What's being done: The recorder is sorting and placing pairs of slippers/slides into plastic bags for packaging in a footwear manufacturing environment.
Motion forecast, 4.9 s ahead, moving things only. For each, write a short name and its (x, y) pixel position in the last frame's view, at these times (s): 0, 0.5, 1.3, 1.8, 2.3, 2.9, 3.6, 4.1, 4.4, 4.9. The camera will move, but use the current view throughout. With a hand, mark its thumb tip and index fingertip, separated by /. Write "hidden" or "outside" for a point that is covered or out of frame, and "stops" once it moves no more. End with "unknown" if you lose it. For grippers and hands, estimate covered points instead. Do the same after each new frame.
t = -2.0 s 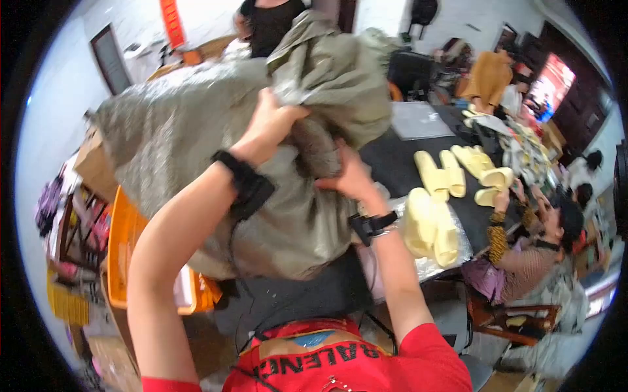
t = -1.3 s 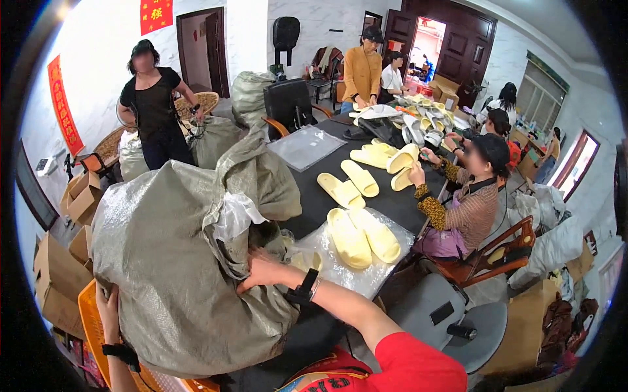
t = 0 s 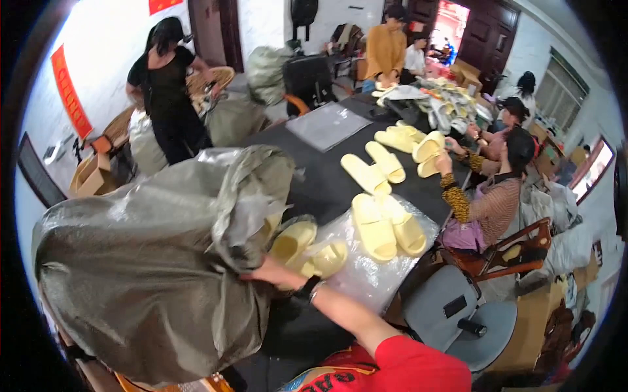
large grey-green woven sack: (157, 265) (174, 277) (180, 272) (179, 270) (188, 272) (187, 268) (184, 276) (183, 278) (178, 280) (179, 287)
left hand: (91, 290)/(96, 279) (118, 304)/(125, 297) (160, 309)/(162, 299) (134, 365)/(137, 354) (147, 318)/(139, 295) (208, 289)/(186, 279) (164, 299)/(152, 298) (187, 272)/(172, 249) (195, 282)/(176, 258) (214, 273)/(210, 250)
right hand: (242, 276)/(239, 260) (267, 312)/(260, 297) (223, 274)/(209, 282) (228, 342)/(229, 332) (246, 342)/(249, 339) (265, 321)/(259, 304) (276, 329)/(272, 308) (280, 320)/(276, 299) (271, 318)/(274, 292) (289, 313)/(292, 291)

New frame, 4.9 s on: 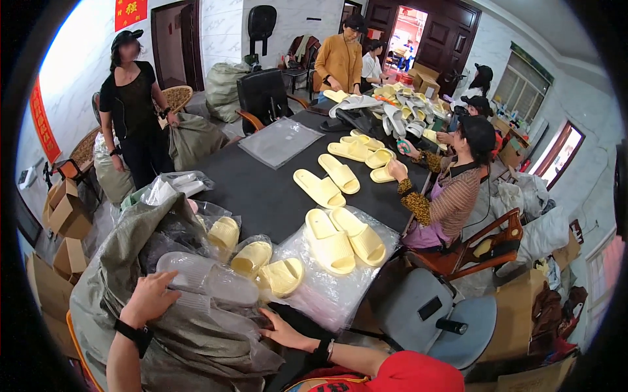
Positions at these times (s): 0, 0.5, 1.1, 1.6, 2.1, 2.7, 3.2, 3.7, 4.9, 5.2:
large grey-green woven sack: (152, 309) (159, 335) stops
left hand: (178, 295)/(172, 271) (291, 347)/(294, 324) (280, 317)/(282, 309) (285, 305)/(285, 297) (285, 274)/(286, 266) (305, 268)/(305, 264) (278, 253)/(278, 248) (317, 281)/(321, 273) (267, 302)/(264, 298) (313, 311)/(315, 299)
right hand: (259, 330)/(261, 308) (280, 335)/(274, 326) (285, 356)/(270, 336) (283, 368)/(266, 353) (316, 342)/(273, 336) (291, 321)/(275, 319) (301, 292)/(279, 306) (300, 344)/(282, 339) (329, 289)/(323, 288) (343, 291)/(338, 289)

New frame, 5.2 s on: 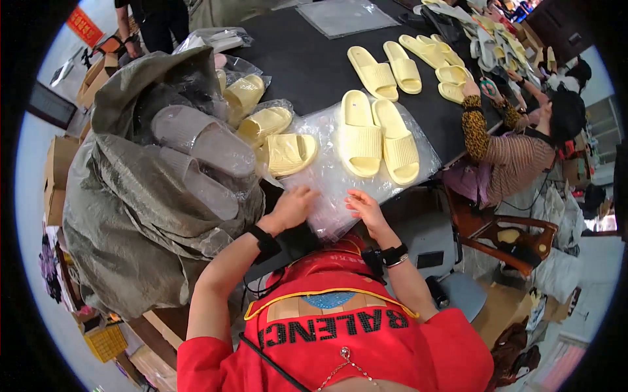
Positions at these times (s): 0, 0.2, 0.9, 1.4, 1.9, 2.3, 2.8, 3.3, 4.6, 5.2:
pair of yellow slides: (378, 137) (378, 137) (376, 139) (369, 139) (366, 143) (364, 149) (364, 153) (377, 144) (390, 164) (392, 158)
left hand: (307, 208)/(315, 196) (309, 217)/(321, 204) (339, 152)/(344, 131) (348, 158)/(341, 150) (369, 162)/(366, 145) (363, 166)/(357, 155) (355, 166)/(353, 154) (369, 156)/(370, 149) (379, 166)/(368, 167) (379, 164)/(371, 161)
right hand: (349, 199)/(345, 194) (361, 213)/(359, 202) (398, 165)/(401, 162) (392, 162)/(395, 159) (386, 167)/(396, 163) (396, 155)/(388, 159) (387, 163)/(383, 162) (413, 149)/(388, 148) unknown

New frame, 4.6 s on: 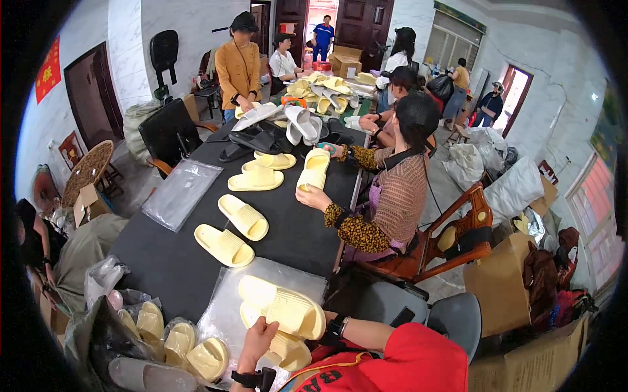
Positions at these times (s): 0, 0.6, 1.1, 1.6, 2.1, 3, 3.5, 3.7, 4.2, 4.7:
pair of yellow slides: (280, 319) (237, 321) (198, 323) (182, 314) (189, 317) (205, 345) (187, 329) (210, 318) (215, 274) (205, 254)
left hand: (275, 325)/(270, 328) (271, 326)/(266, 326) (269, 325)/(262, 315) (273, 323)/(266, 310) (272, 338)/(268, 312) (272, 324)/(270, 322) (258, 321)/(257, 319) (259, 325)/(259, 323) (255, 305)/(256, 303) (266, 306)/(267, 304)

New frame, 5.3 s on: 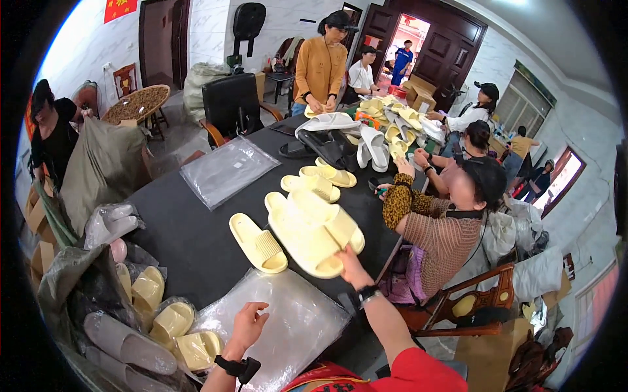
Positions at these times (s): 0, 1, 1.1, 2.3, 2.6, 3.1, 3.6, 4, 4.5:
pair of yellow slides: (314, 230) (334, 244) stops
left hand: (268, 317)/(266, 306) (191, 354)/(178, 340) (191, 353)/(177, 339) (198, 356)/(184, 350) (199, 356)/(187, 351) (198, 356)/(186, 350) (187, 350)/(183, 348) (139, 352)/(111, 330) (156, 369)/(144, 352)
right hand: (333, 253)/(336, 239) (290, 342)/(288, 319) (290, 342)/(288, 319) (294, 335)/(289, 320) stops

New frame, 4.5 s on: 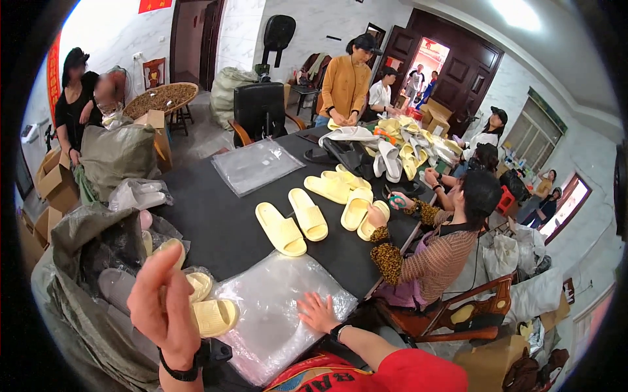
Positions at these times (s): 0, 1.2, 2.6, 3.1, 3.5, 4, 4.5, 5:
pair of grey slides in a clear bag: (120, 299) (120, 299) (127, 369) (155, 347) (154, 339) (231, 373) (270, 365) (237, 358)
left hand: (204, 279)/(204, 254) (195, 335)/(188, 323) (167, 318)/(157, 300) (147, 328)/(124, 289) (143, 313)/(126, 282) (162, 301)/(152, 267) (261, 328)/(281, 300) (221, 330)/(221, 317)
right hand: (302, 316)/(300, 301) (301, 318)/(299, 303) (299, 326)/(297, 310) (292, 335)/(291, 320) (291, 333)/(291, 320) (386, 120)/(406, 99) (324, 225)/(311, 203) (309, 297)/(314, 283)

